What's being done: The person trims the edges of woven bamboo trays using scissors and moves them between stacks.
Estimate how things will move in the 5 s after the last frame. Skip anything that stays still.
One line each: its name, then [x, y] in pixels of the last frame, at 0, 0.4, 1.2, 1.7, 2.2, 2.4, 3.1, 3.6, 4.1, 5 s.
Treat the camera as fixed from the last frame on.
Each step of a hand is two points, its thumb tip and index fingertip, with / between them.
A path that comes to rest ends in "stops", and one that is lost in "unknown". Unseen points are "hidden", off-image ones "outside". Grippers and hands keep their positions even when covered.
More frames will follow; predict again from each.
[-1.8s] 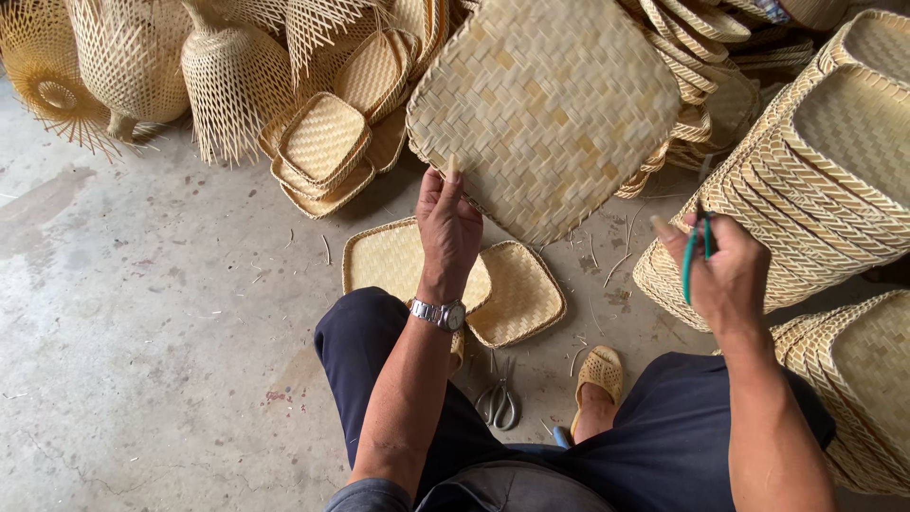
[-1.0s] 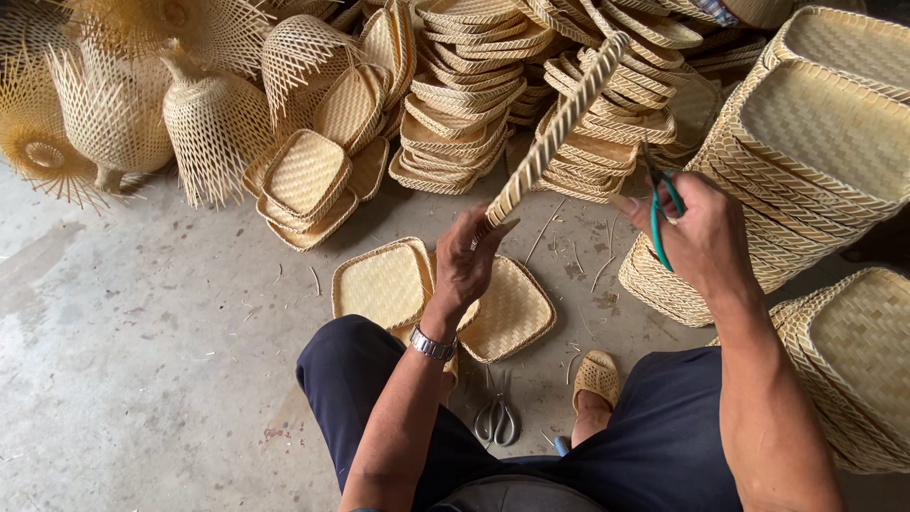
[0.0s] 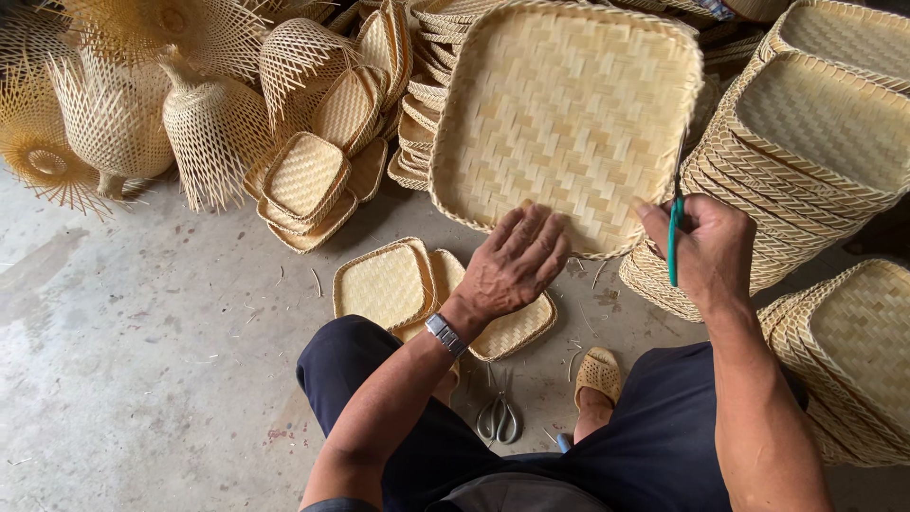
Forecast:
green-handled scissors: [675, 216] [802, 245] outside outside outside outside [582, 293] [601, 274] [698, 218] [744, 162]
square woven bamboo tray: [566, 125] [692, 140] outside outside outside [878, 353] stops
square woven bamboo tray: [512, 321] [512, 321] [512, 321] [512, 321] [512, 321] [512, 321] [506, 306] [509, 285] [607, 164] [591, 139]
left hand: [554, 258]/[567, 229] [577, 279]/[582, 245] [495, 343]/[498, 318] [487, 347]/[489, 326] [487, 346]/[487, 325] [493, 348]/[491, 325] [497, 373]/[502, 358] [524, 319]/[525, 318] [600, 296]/[607, 275] [447, 182]/[457, 161]
right hand: [644, 210]/[660, 233] [788, 222]/[783, 242] outside outside outside outside [577, 303]/[601, 293] [584, 270]/[610, 272] [662, 213]/[674, 244] [714, 161]/[710, 200]

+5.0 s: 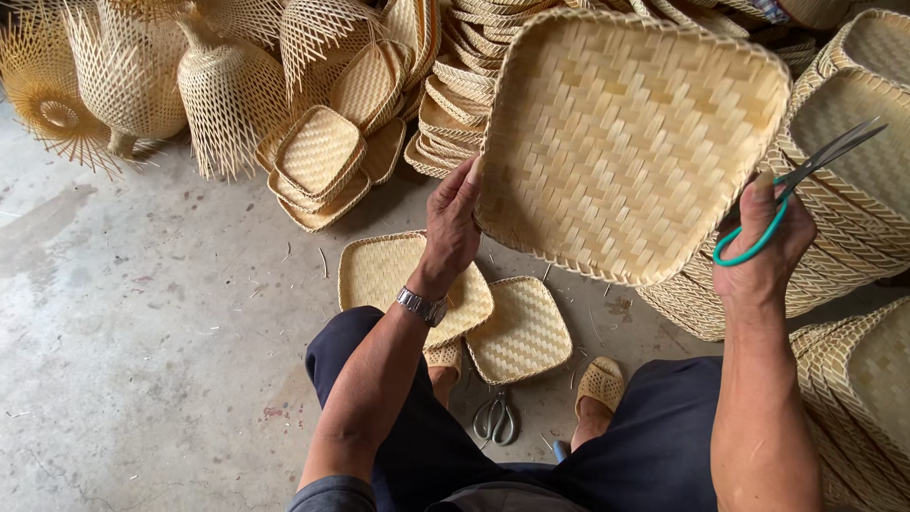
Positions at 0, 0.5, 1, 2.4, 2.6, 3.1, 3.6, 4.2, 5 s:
green-handled scissors: [789, 185] [754, 206] [743, 215] [754, 209] [764, 210] [778, 201] [784, 191] [709, 234] [712, 227]
square woven bamboo tray: [630, 145] [713, 128] [621, 168] [602, 162] [606, 163] [610, 152] [620, 129] [597, 105] [606, 112]
left hand: [475, 175]/[487, 154] [388, 167]/[374, 135] [452, 162]/[423, 127] [468, 172]/[481, 157] [470, 173]/[485, 158] [475, 173]/[482, 150] [510, 204]/[518, 206] [501, 199]/[505, 184] [498, 204]/[503, 186]
right hand: [757, 181]/[747, 220] [742, 214]/[744, 224] [696, 213]/[708, 238] [702, 219]/[710, 217] [713, 220]/[719, 214] [723, 207]/[727, 210] [739, 193]/[738, 196] [704, 227]/[671, 246] [715, 222]/[678, 246]

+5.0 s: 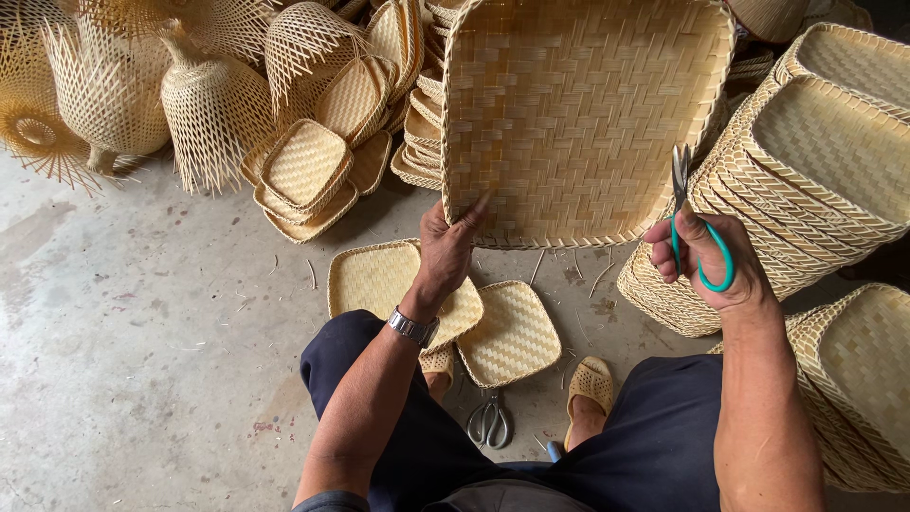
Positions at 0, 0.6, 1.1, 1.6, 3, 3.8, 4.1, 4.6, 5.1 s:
green-handled scissors: [688, 220] [676, 222] [655, 230] [712, 210] [667, 228] [725, 218] [715, 211] [722, 178] [760, 175]
square woven bamboo tray: [583, 114] [578, 121] [587, 129] [576, 136] [546, 207] [559, 174] [556, 175] [560, 187] [558, 187]
left hand: [483, 206]/[487, 188] [483, 211]/[488, 194] [489, 216]/[492, 205] [485, 209]/[491, 200] [562, 331]/[569, 265] [458, 201]/[467, 185] [449, 199]/[460, 183] stops
right hand: [691, 216]/[657, 240] [642, 220]/[666, 258] [631, 229]/[658, 259] [680, 210]/[681, 219] [644, 231]/[651, 242] [685, 216]/[705, 218] [670, 215]/[716, 229] [718, 195]/[745, 194] [714, 177]/[734, 176]

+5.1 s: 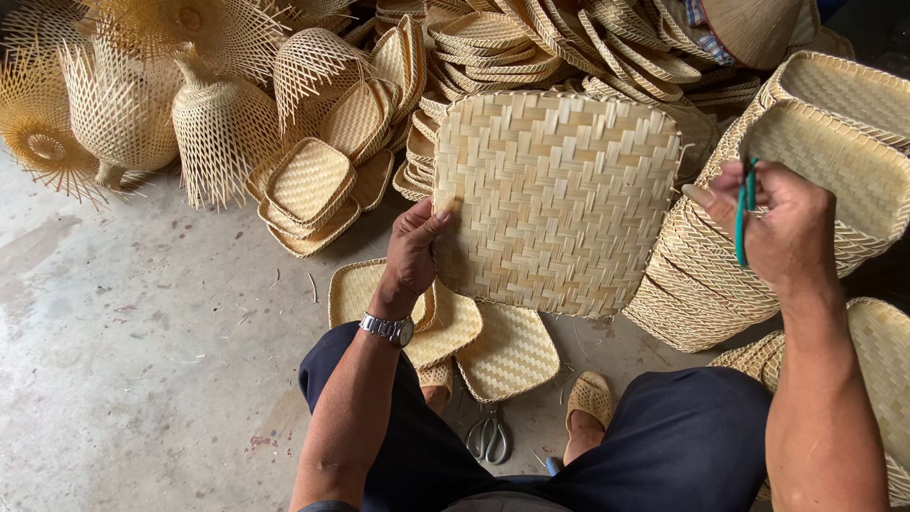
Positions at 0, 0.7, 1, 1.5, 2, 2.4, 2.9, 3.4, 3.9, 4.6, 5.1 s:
green-handled scissors: [745, 192] [739, 172] [712, 191] [697, 192] [704, 191] [719, 190] [716, 198] [711, 202] [702, 204] [700, 200] [696, 208]
square woven bamboo tray: [555, 202] [552, 202] [539, 193] [543, 198] [545, 205] [544, 212] [546, 217] [540, 206] [547, 212] [540, 205] [495, 162]
left hand: [445, 213]/[456, 196] [444, 207]/[453, 195] [434, 205]/[445, 191] [436, 207]/[446, 194] [436, 207]/[448, 196] [436, 209]/[449, 197] [434, 210]/[448, 197] [430, 207]/[441, 194] [435, 208]/[449, 196] [431, 208]/[444, 196] [407, 194]/[422, 189]
right hand: [702, 193]/[721, 193] [688, 188]/[699, 184] [691, 198]/[717, 204] [688, 199]/[716, 212] [701, 196]/[728, 206] [736, 192]/[761, 205] [736, 198]/[765, 213] [710, 214]/[750, 212] [689, 206]/[735, 223] [702, 206]/[742, 228] [657, 225]/[708, 225]

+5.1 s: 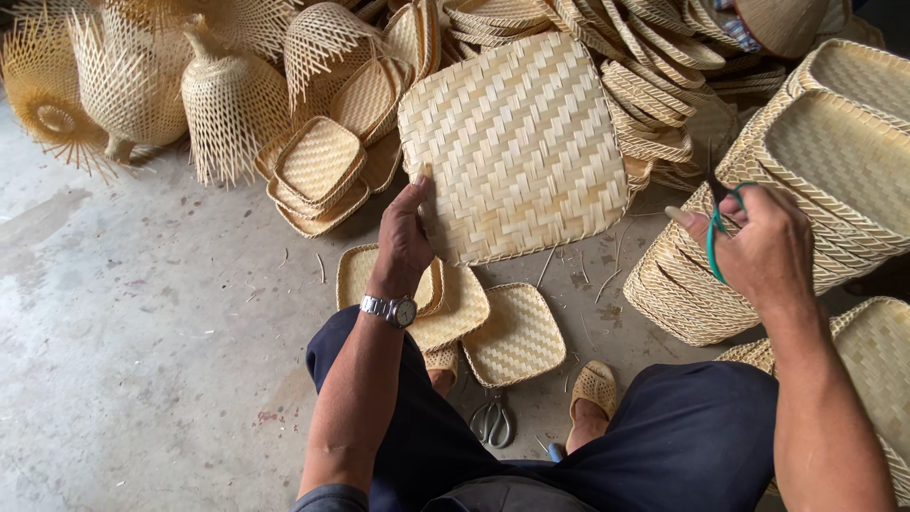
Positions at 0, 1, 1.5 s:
green-handled scissors: [718, 203] [657, 219] [680, 187]
square woven bamboo tray: [512, 148] [510, 139] [539, 153]
right hand: [677, 219]/[729, 221] [626, 225]/[652, 230] [676, 198]/[691, 206]

